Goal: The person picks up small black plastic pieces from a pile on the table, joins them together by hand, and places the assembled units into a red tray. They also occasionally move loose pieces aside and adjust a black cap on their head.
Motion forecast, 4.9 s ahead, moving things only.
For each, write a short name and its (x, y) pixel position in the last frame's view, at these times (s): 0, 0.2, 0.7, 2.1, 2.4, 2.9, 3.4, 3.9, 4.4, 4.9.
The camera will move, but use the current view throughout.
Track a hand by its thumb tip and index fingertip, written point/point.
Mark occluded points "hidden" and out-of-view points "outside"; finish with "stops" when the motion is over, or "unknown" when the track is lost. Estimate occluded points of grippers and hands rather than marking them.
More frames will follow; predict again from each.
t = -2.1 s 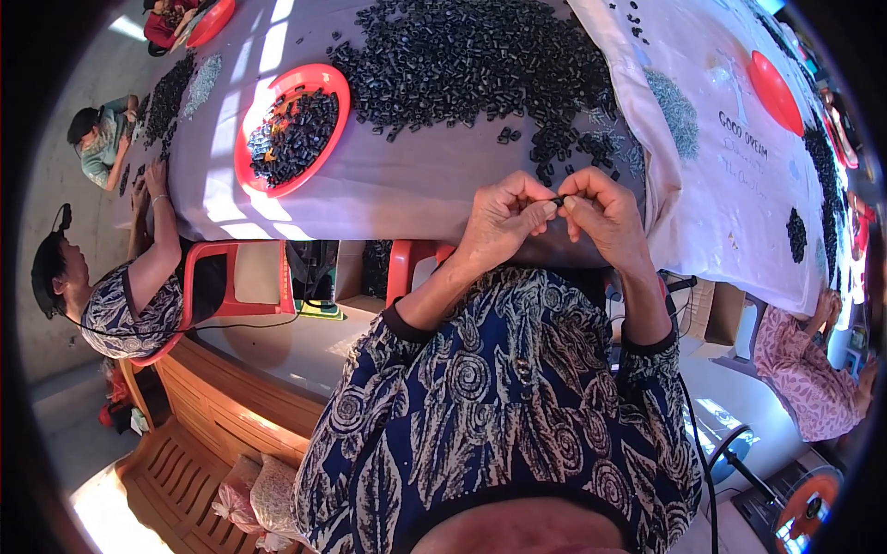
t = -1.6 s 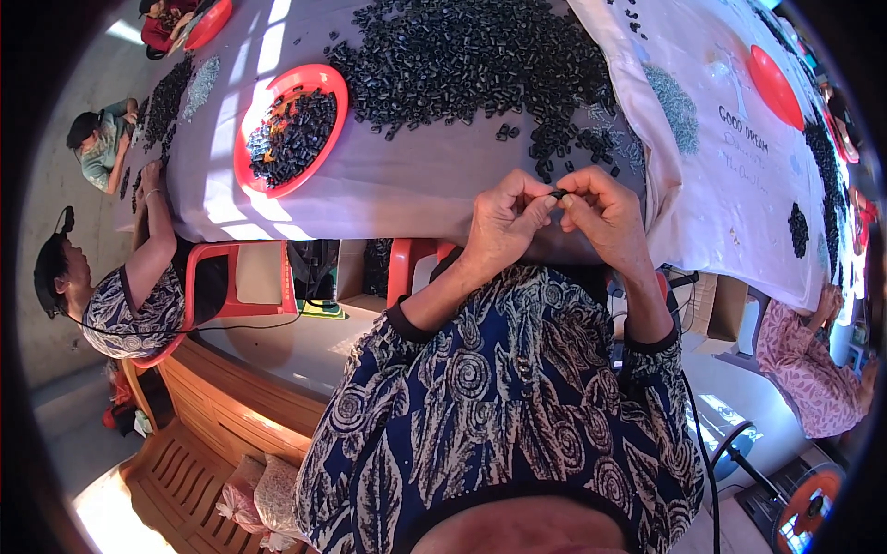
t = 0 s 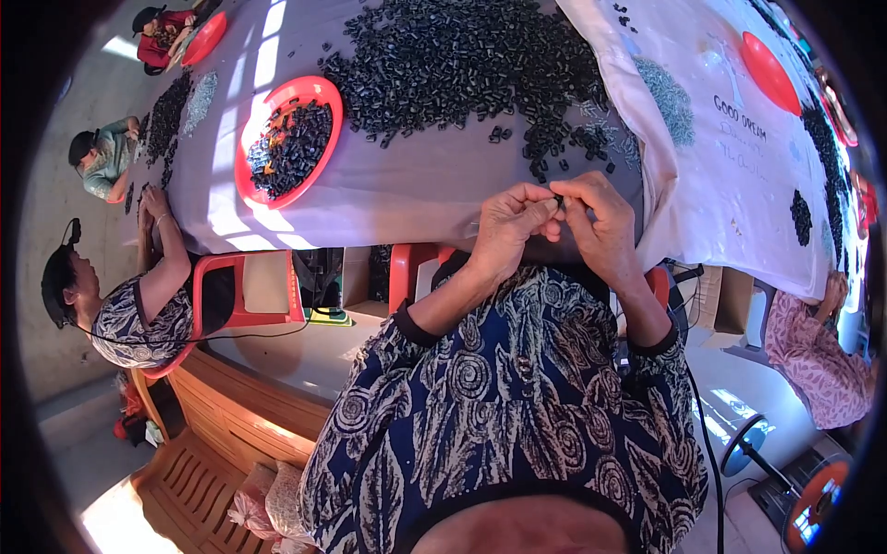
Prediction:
black plastic piece: (559, 201) (561, 204) (563, 207) (567, 223) (566, 223) (562, 225) (564, 217) (567, 226) (565, 221) (564, 218)
left hand: (550, 200)/(554, 199) (551, 205)/(556, 201) (555, 211)/(559, 203) (561, 227)/(557, 218) (557, 228)/(556, 220) (553, 228)/(552, 217) (557, 225)/(556, 214) (559, 232)/(557, 225) (560, 227)/(563, 216) (557, 225)/(559, 211)
right hand: (573, 199)/(560, 185) (575, 202)/(563, 190) (578, 206)/(573, 194) (574, 226)/(576, 215) (570, 230)/(576, 217) (568, 231)/(575, 217) (574, 216)/(578, 208) (575, 228)/(568, 215) (582, 212)/(580, 204) (579, 212)/(577, 205)

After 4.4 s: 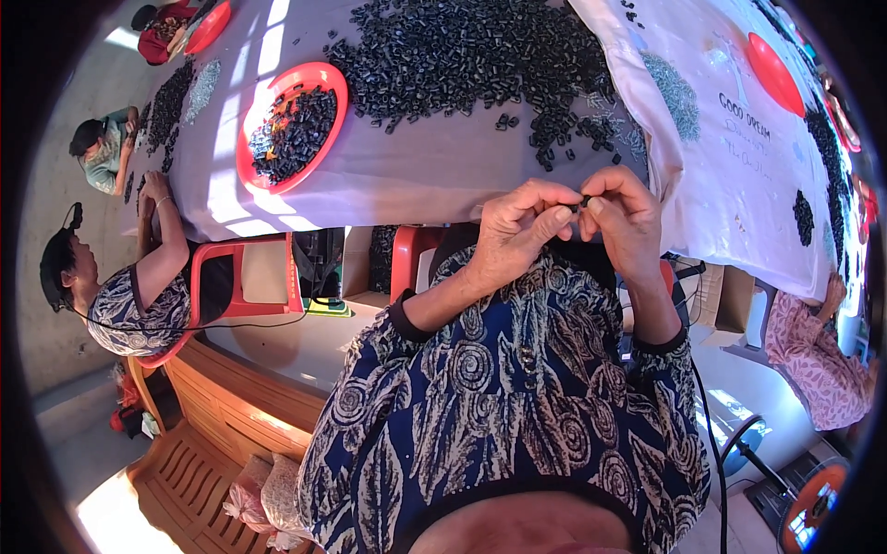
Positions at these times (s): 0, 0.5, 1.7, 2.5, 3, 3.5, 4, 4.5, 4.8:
black plastic piece: (572, 208) (571, 205) (570, 205) (569, 214) (568, 214) (564, 217) (560, 218) (560, 208) (555, 211)
left hand: (568, 214)/(570, 203) (564, 212)/(566, 198) (564, 209)/(566, 199) (563, 216)/(560, 213) (560, 218)/(560, 213) (558, 216)/(555, 215) (553, 223)/(553, 221) (554, 213)/(552, 209) (551, 214)/(550, 213)
right hand: (589, 199)/(588, 191) (586, 199)/(584, 192) (585, 203)/(578, 197) (580, 214)/(579, 214) (579, 215)/(580, 213) (574, 219)/(577, 221) (568, 220)/(573, 221) (561, 232)/(571, 209) (555, 228)/(567, 217)

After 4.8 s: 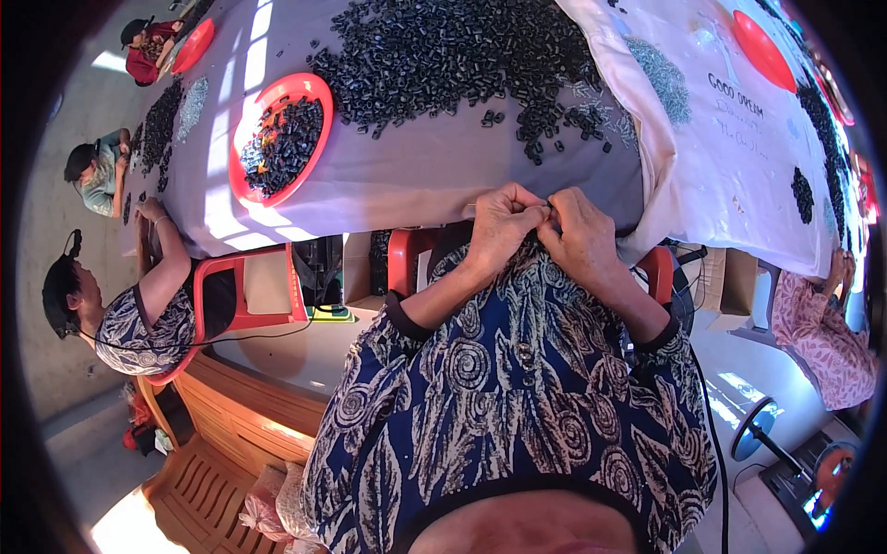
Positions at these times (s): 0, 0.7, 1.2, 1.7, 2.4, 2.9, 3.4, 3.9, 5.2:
black plastic piece: (546, 205) (539, 200) (545, 204) (548, 210) (535, 210) (532, 210) (526, 209) (523, 211) (534, 202)
left hand: (543, 208)/(542, 207) (538, 203)/(538, 203) (539, 203)/(540, 204) (542, 209)/(544, 209) (530, 211)/(529, 215) (528, 213)/(529, 214) (525, 214)/(523, 214) (523, 216)/(522, 215) (533, 213)/(536, 191)
right hand: (548, 221)/(559, 209) (542, 216)/(552, 207) (549, 208)/(553, 202) (560, 210)/(557, 211) (537, 223)/(546, 212) (530, 228)/(542, 216) (525, 227)/(537, 218) (526, 229)/(535, 221) (606, 141)/(612, 135)

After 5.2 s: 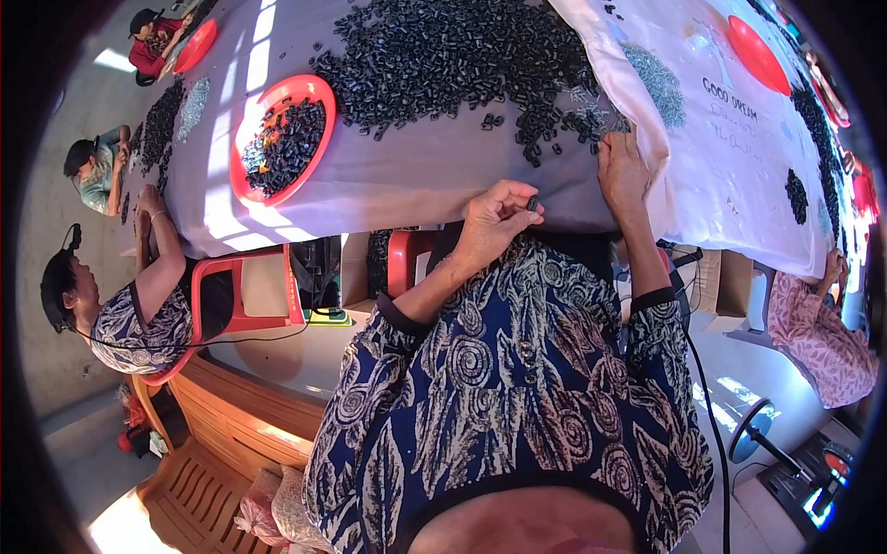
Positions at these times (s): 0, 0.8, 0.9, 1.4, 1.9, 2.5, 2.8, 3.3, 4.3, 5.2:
black plastic piece: (532, 204) (312, 158) hidden hidden hidden hidden hidden hidden hidden hidden
black plastic piece: hidden hidden hidden hidden hidden (553, 173) (545, 183) (551, 195) stops
left hand: (532, 214)/(534, 193) (322, 156)/(305, 157) (304, 163)/(290, 164) (324, 153)/(313, 149) (547, 169)/(558, 158) (551, 179)/(546, 171) (550, 190)/(540, 183) (549, 196)/(548, 190) (536, 195)/(540, 194) (541, 199)/(544, 196)
right hand: (603, 145)/(609, 140) (614, 144)/(618, 140) (612, 145)/(617, 140) (611, 145)/(616, 140) (611, 146)/(613, 140) (600, 153)/(602, 150) (564, 181)/(561, 184) (560, 185)/(558, 192) (550, 201)/(547, 191) (567, 145)/(574, 146)

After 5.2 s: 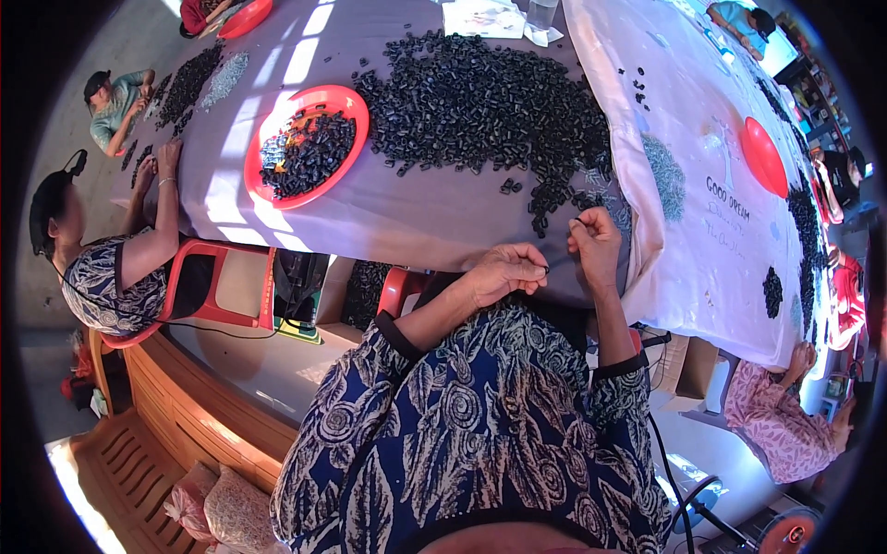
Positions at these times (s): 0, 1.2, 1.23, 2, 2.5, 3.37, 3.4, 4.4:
black plastic piece: (546, 269) (546, 265) (546, 264) (537, 251) (535, 244) (535, 248) (535, 247) (536, 264)
small black plastic insert: (575, 222) (570, 226) (570, 225) (557, 236) (556, 243) (550, 246) (550, 247) (541, 264)
left hand: (539, 268)/(543, 265) (540, 265)/(542, 261) (540, 265)/(542, 261) (530, 254)/(532, 249) (527, 243)/(530, 239) (528, 247)/(531, 244) (529, 247)/(531, 244) (533, 265)/(531, 264)
right hand: (572, 221)/(578, 224) (574, 223)/(566, 219) (574, 223)/(566, 219) (561, 236)/(557, 231) (562, 243)/(557, 236) (555, 248)/(551, 243) (555, 248)/(551, 243) (548, 269)/(548, 275)

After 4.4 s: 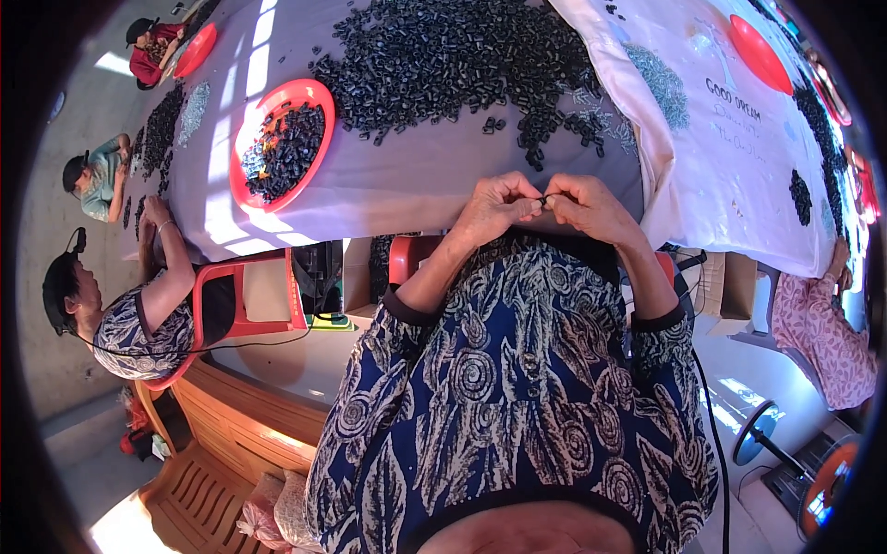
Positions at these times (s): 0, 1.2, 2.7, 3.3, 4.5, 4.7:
black plastic piece: (541, 201) (533, 196) (543, 196) (521, 175) hidden hidden
left hand: (538, 202)/(536, 202) (533, 199)/(533, 196) (541, 206)/(547, 187) (525, 184)/(521, 167) (469, 135)/(466, 127) (489, 130)/(486, 121)
right hand: (554, 203)/(556, 210) (536, 206)/(546, 203) (623, 148)/(625, 138) (613, 151)/(613, 139) (610, 158)/(608, 143) (605, 154)/(611, 145)

